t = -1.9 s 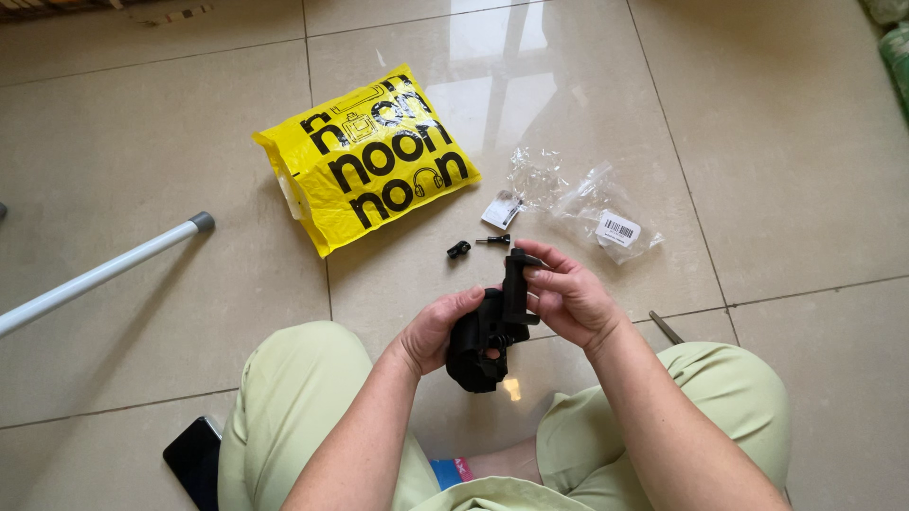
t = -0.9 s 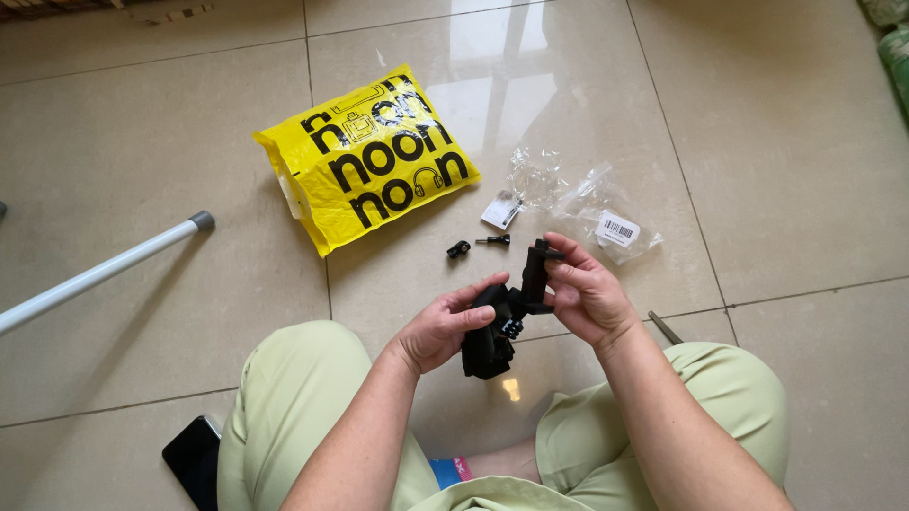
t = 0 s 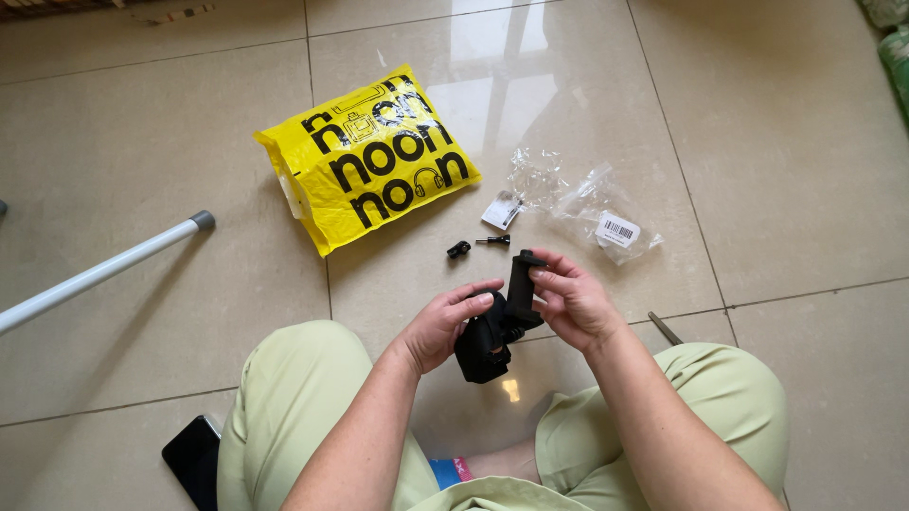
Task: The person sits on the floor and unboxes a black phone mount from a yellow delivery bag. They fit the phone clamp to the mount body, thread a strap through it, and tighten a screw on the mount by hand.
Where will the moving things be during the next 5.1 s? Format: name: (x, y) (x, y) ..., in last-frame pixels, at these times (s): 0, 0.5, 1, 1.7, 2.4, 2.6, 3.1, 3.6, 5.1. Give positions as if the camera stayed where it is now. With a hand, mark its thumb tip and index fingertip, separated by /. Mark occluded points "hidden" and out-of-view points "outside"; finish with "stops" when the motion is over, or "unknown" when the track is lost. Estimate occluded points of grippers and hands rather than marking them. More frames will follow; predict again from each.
black head strap mount: (483, 342) (484, 350) (467, 307) (481, 303) (485, 304) (486, 304) (488, 311) (495, 311) (494, 331)
black phone clamp: (521, 288) (489, 296) (434, 262) (456, 255) (465, 254) (466, 254) (473, 258) (478, 261) (484, 227)
small black mount adapter: (457, 250) (457, 250) (492, 246) (528, 270) (527, 284) (526, 287) (524, 291) (527, 288) (518, 298)
left hand: (486, 298)/(503, 286) (505, 314)/(502, 306) (446, 258)/(439, 259) (466, 253)/(464, 255) (474, 254)/(474, 255) (477, 254)/(474, 253) (484, 261)/(480, 262) (491, 264)/(484, 264) (486, 289)/(490, 296)
right hand: (537, 273)/(531, 253) (501, 285)/(496, 268) (498, 261)/(488, 237) (526, 288)/(522, 271) (521, 304)/(524, 278) (519, 306)/(521, 282) (516, 308)/(528, 287) (522, 302)/(530, 290) (524, 307)/(524, 293)

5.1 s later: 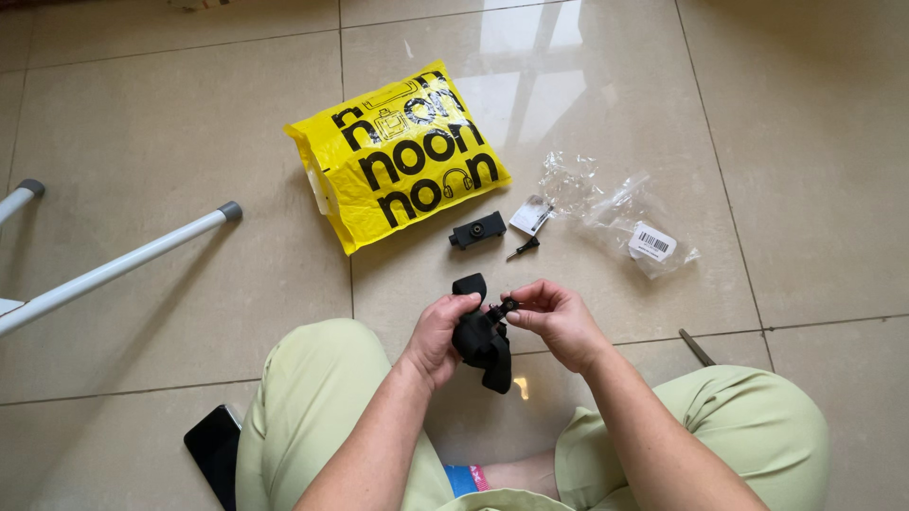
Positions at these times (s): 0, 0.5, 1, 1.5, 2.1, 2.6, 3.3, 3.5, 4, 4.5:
small black mount adapter: (503, 308) (500, 301) (486, 287) (482, 282) (479, 277) (483, 278) (496, 289) stops
black thumb screw: (524, 248) (524, 248) (523, 251) (529, 279) (509, 294) (505, 297) (512, 307) stops
right hand: (514, 315)/(515, 300) (531, 293)/(519, 274) (533, 272)/(527, 246) (534, 285)/(541, 278) (518, 300)/(521, 289) (515, 306)/(517, 292) (522, 310)/(517, 305) (522, 316)/(519, 304) (526, 307)/(526, 295) (524, 316)/(525, 297)

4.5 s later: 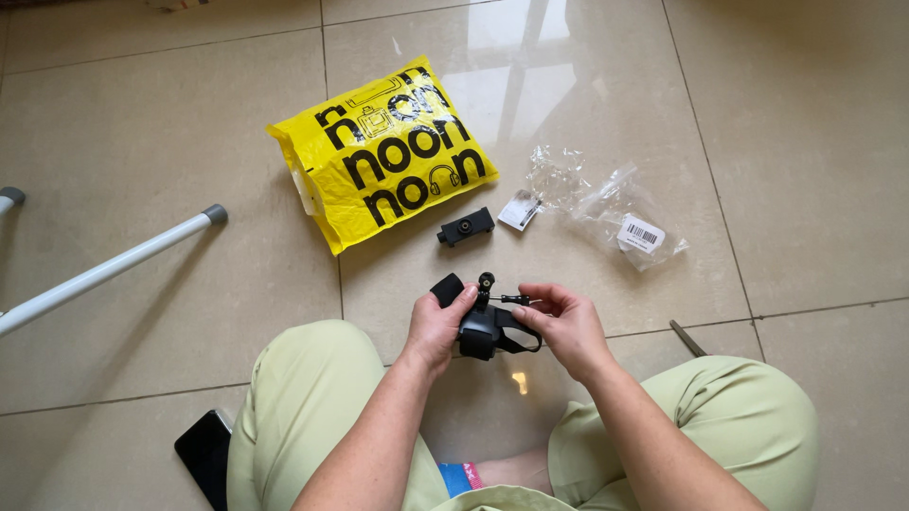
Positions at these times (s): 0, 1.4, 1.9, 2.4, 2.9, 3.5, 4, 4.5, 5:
black head strap mount: (484, 326) (483, 325) (481, 326) (488, 335) (497, 346) (496, 343) (499, 344) (499, 343) (493, 338)
small black mount adapter: (486, 284) (480, 283) (482, 284) (499, 300) (518, 305) (515, 305) (524, 294) (513, 302) (505, 310)
left hand: (474, 287)/(478, 289) (473, 296)/(476, 282) (477, 299)/(476, 284) (494, 313)/(495, 297) (504, 324)/(501, 309) (497, 322)/(501, 305) (506, 320)/(507, 309) (505, 319)/(501, 310) (493, 314)/(496, 310)
right hand: (519, 311)/(520, 291) (520, 308)/(516, 293) (520, 314)/(523, 303) (516, 302)/(510, 288) (524, 289)/(511, 298) (521, 301)/(511, 292) (537, 294)/(525, 273) (518, 307)/(514, 286) (512, 316)/(503, 293)

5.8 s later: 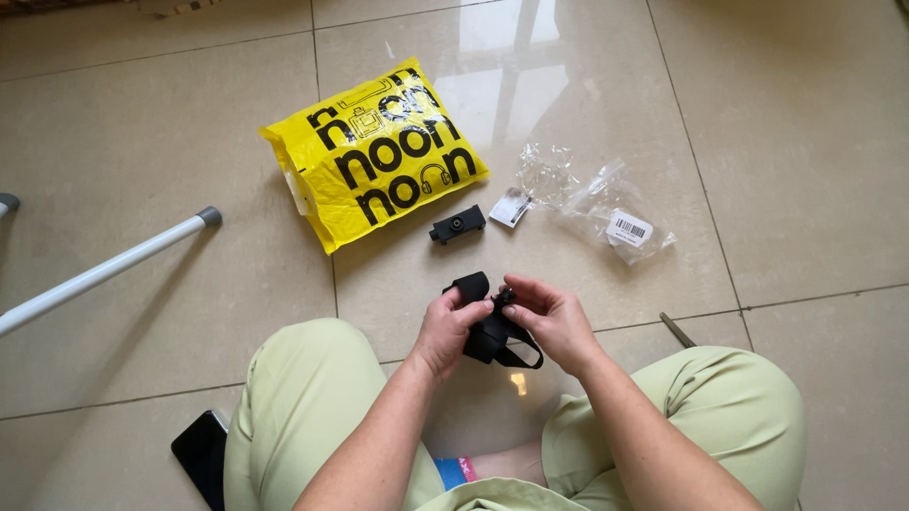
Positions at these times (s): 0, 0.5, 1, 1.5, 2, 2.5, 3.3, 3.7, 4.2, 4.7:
black head strap mount: (490, 331) (488, 329) (486, 333) (480, 330) (468, 313) (471, 314) (477, 332) (476, 333) (475, 341) (475, 342)
black phone clamp: (457, 224) (457, 224) (457, 224) (457, 224) (461, 228) (480, 243) (501, 272) (499, 275) (508, 291) (513, 298)
small black mount adapter: (504, 297) (504, 295) (500, 305) (481, 297) (457, 277) (464, 276) (491, 292) (491, 293) (493, 303) (498, 310)
left hand: (487, 303)/(492, 290) (488, 305)/(499, 301) (490, 307)/(497, 290) (475, 295)/(481, 282) (459, 287)/(460, 268) (465, 282)/(468, 269) (484, 298)/(486, 301) (483, 299)/(485, 300) (486, 308)/(485, 302) (492, 315)/(490, 310)
right hand: (509, 310)/(506, 280) (509, 310)/(508, 278) (508, 312)/(516, 266) (499, 298)/(512, 251) (487, 240)/(462, 203) (474, 270)/(480, 251) (505, 297)/(492, 271) (504, 298)/(489, 279) (511, 304)/(500, 287) (516, 311)/(504, 298)

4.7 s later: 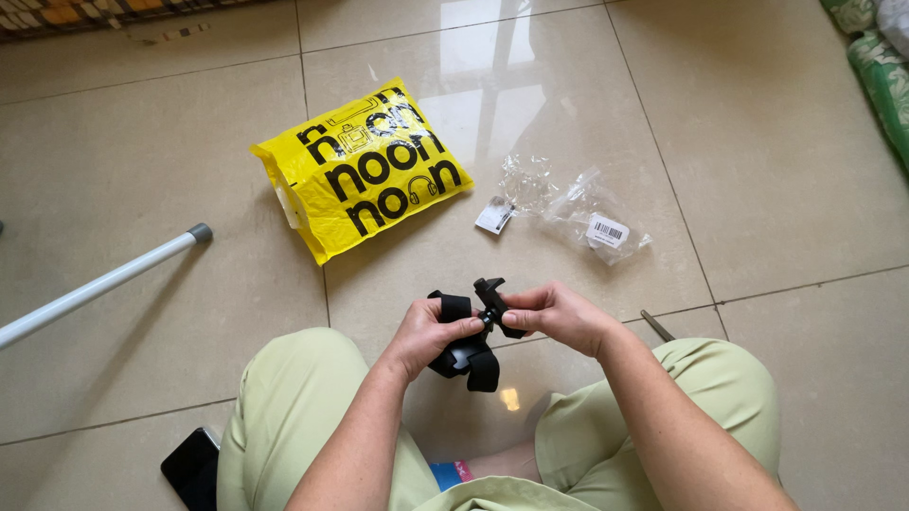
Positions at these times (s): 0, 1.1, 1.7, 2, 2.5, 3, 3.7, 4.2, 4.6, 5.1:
left hand: (480, 324)/(478, 319) (481, 313)/(481, 316) (471, 304)/(476, 310) (475, 310)/(472, 303) (481, 321)/(479, 310) (477, 323)/(478, 299) (475, 314)/(476, 297) (480, 320)/(477, 309) (489, 326)/(482, 312) (479, 314)/(476, 299)
right hand: (503, 318)/(491, 306) (518, 346)/(494, 298) (511, 332)/(491, 298) (508, 330)/(489, 292) (514, 332)/(499, 302) (504, 346)/(496, 309) (498, 324)/(496, 295) (501, 304)/(499, 303) (498, 301)/(505, 307) (515, 323)/(496, 295)

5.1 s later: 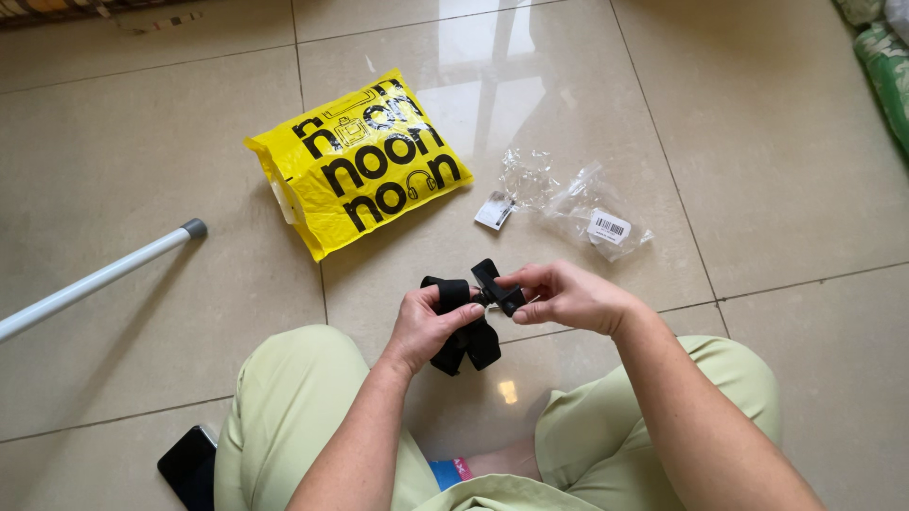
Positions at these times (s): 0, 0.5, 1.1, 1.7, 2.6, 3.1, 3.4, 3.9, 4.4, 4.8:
left hand: (478, 309)/(475, 294) (480, 311)/(476, 296) (473, 306)/(470, 292) (481, 316)/(480, 301) (476, 311)/(473, 302) (476, 312)/(476, 297) (475, 307)/(472, 295) (473, 301)/(473, 296) (469, 292)/(470, 292) (471, 299)/(473, 299)
right hand: (515, 318)/(496, 290) (501, 294)/(508, 301) (519, 323)/(492, 284) (496, 281)/(506, 290) (498, 292)/(490, 273) (487, 271)/(497, 281) (501, 273)/(498, 269) (517, 297)/(497, 276) (499, 302)/(495, 295) (496, 298)/(496, 295)

